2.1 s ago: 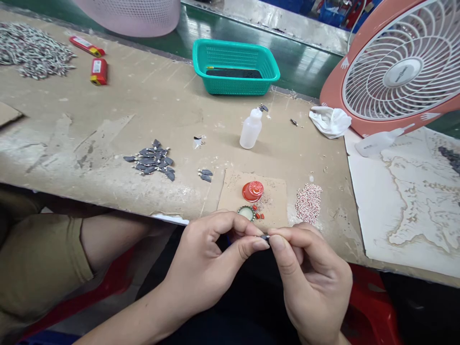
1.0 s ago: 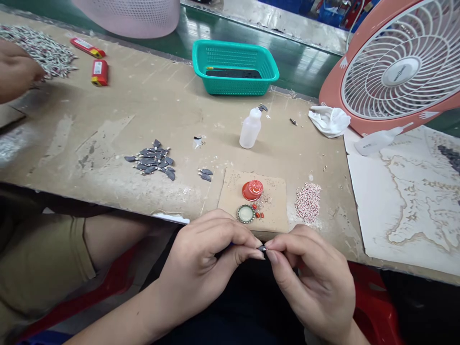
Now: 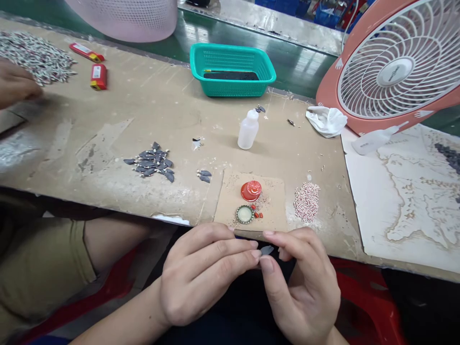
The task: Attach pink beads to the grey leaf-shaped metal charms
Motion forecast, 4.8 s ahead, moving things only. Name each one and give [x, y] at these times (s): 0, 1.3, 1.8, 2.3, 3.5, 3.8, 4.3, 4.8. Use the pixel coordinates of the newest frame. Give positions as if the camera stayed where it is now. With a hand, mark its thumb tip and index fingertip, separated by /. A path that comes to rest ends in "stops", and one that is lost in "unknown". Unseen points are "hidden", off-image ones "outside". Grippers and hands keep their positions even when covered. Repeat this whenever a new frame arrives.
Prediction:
grey leaf-shaped charm: [266, 251] [174, 150] stops
small pink bead: hidden [320, 204] [319, 200] [328, 202] [287, 250] [281, 262] [275, 255] [269, 249]
right hand: [269, 256]/[267, 236] [326, 209]/[323, 206] [329, 203]/[322, 202] [336, 207]/[327, 205] [290, 269]/[298, 255] [288, 268]/[283, 258] [280, 258]/[279, 267] [274, 251]/[268, 249]

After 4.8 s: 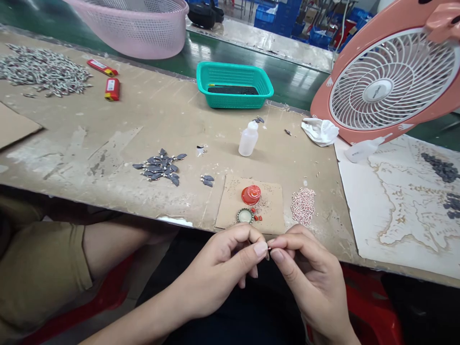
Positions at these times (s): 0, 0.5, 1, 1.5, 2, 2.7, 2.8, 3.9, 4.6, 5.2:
grey leaf-shaped charm: [208, 177] [208, 177] [208, 177] [194, 181] [198, 186] [207, 191] [208, 192] [247, 219] [259, 230] [257, 231]
small pink bead: [269, 247] [279, 228] [274, 209] [261, 197] [257, 196] [257, 197] [259, 197] [280, 213] [262, 228] [259, 231]
left hand: [270, 242]/[262, 262] [209, 189]/[213, 190] [200, 183]/[207, 183] [185, 180]/[196, 182] [190, 188]/[200, 185] [199, 192]/[206, 188] [200, 193]/[206, 189] [242, 217]/[243, 219] [256, 228]/[258, 231] [256, 230]/[256, 234]
right hand: [273, 250]/[268, 247] [282, 231]/[281, 235] [277, 210]/[275, 214] [264, 196]/[263, 202] [264, 198]/[262, 202] [264, 198]/[262, 203] [266, 198]/[264, 203] [285, 217]/[283, 222] [267, 232]/[263, 233] [266, 235]/[260, 234]

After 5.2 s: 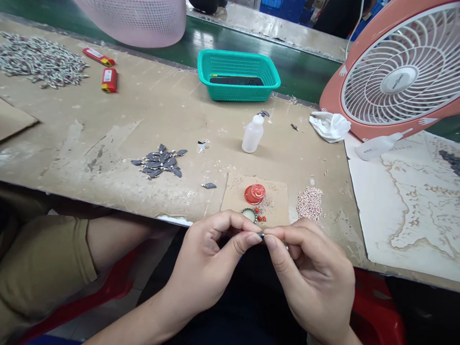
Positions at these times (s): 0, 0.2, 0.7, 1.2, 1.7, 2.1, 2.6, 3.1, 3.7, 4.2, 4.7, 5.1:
grey leaf-shaped charm: [261, 235] [260, 235] [263, 237] [265, 237] [259, 241] [257, 242] [197, 159] hidden hidden hidden hidden hidden
grey leaf-shaped charm: [210, 186] [210, 186] [210, 186] [210, 186] [210, 186] [210, 186] [210, 186] [209, 188] [222, 208] [260, 262] [278, 272] [277, 279]
left hand: [260, 233]/[260, 238] [256, 233]/[259, 239] [262, 237]/[262, 241] [260, 235]/[258, 242] [257, 241]/[260, 248] [254, 240]/[255, 249] [195, 165]/[198, 161] [195, 188]/[200, 189] [208, 209]/[211, 209] [254, 248]/[252, 261] [242, 256]/[253, 271] [274, 292]/[274, 281]
right hand: [270, 239]/[265, 239] [269, 240]/[263, 237] [274, 243]/[269, 240] [276, 244]/[273, 234] [268, 244]/[260, 243] [267, 247]/[257, 244] [316, 223]/[312, 212] [314, 231]/[310, 226] [260, 243]/[252, 230] [267, 269]/[257, 285] [286, 275]/[270, 291] [285, 274]/[273, 305]

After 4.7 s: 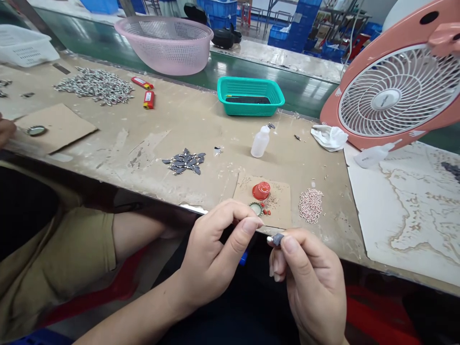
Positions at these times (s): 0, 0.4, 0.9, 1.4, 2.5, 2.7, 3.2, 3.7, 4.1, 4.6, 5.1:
grey leaf-shaped charm: [277, 240] [276, 241] [274, 241] [274, 237] [283, 232] [281, 234] [282, 240] [271, 239] [257, 228] [241, 215] [242, 214]
small pink bead: hidden hidden hidden hidden [325, 211] [318, 225] [282, 237] [274, 236] [275, 195] [266, 192] [265, 192]
left hand: [250, 222]/[259, 233] [273, 246]/[273, 239] [259, 229]/[278, 239] [265, 239]/[276, 240] [280, 225]/[284, 225] [279, 227]/[286, 227] [283, 232]/[282, 244] [277, 231]/[270, 246] [251, 215]/[254, 220] [241, 210]/[244, 212] [241, 209]/[243, 211]
right hand: [284, 240]/[271, 252] [282, 238]/[273, 262] [280, 240]/[268, 257] [280, 235]/[268, 252] [330, 212]/[323, 216] [326, 227]/[321, 229] [291, 239]/[285, 238] [278, 236]/[275, 238] [279, 197]/[277, 200] [271, 192]/[270, 194] [271, 192]/[270, 195]

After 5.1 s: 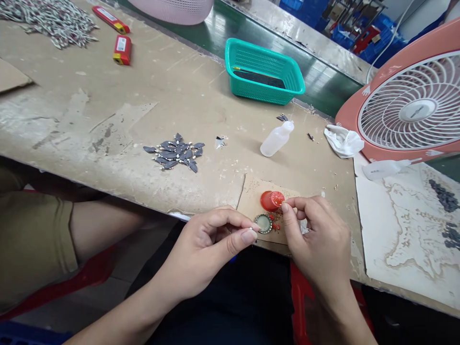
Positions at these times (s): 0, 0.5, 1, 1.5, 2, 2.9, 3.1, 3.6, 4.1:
grey leaf-shaped charm: [257, 238] [259, 237] [266, 238] [277, 246] [292, 254] [292, 255] [289, 255] [287, 254] [297, 266]
small pink bead: [280, 205] [281, 206] [294, 215] [292, 224] [299, 258] [294, 254] [291, 255] [288, 255] [300, 273]
left hand: [257, 231]/[259, 235] [256, 235]/[257, 234] [262, 235]/[263, 232] [272, 244]/[273, 240] [287, 257]/[290, 252] [289, 259]/[300, 258] [284, 256]/[297, 258] [281, 254]/[295, 258] [285, 262]/[314, 272]
right hand: [288, 206]/[285, 209] [289, 206]/[285, 209] [300, 216]/[297, 223] [298, 227]/[296, 233] [303, 260]/[303, 261] [298, 263]/[298, 262] [296, 264]/[295, 265] [294, 261]/[289, 256] [302, 273]/[310, 274]

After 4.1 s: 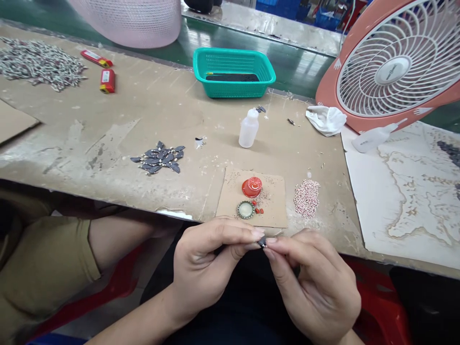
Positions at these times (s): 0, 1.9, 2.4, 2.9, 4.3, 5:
bunch of grey leaf-shaped charms: outside outside outside [440, 169] [376, 261] [200, 181]
right hand: [272, 250]/[269, 245] [426, 212]/[425, 210] outside [430, 164]/[435, 158] [441, 249]/[427, 241] outside/[439, 181]

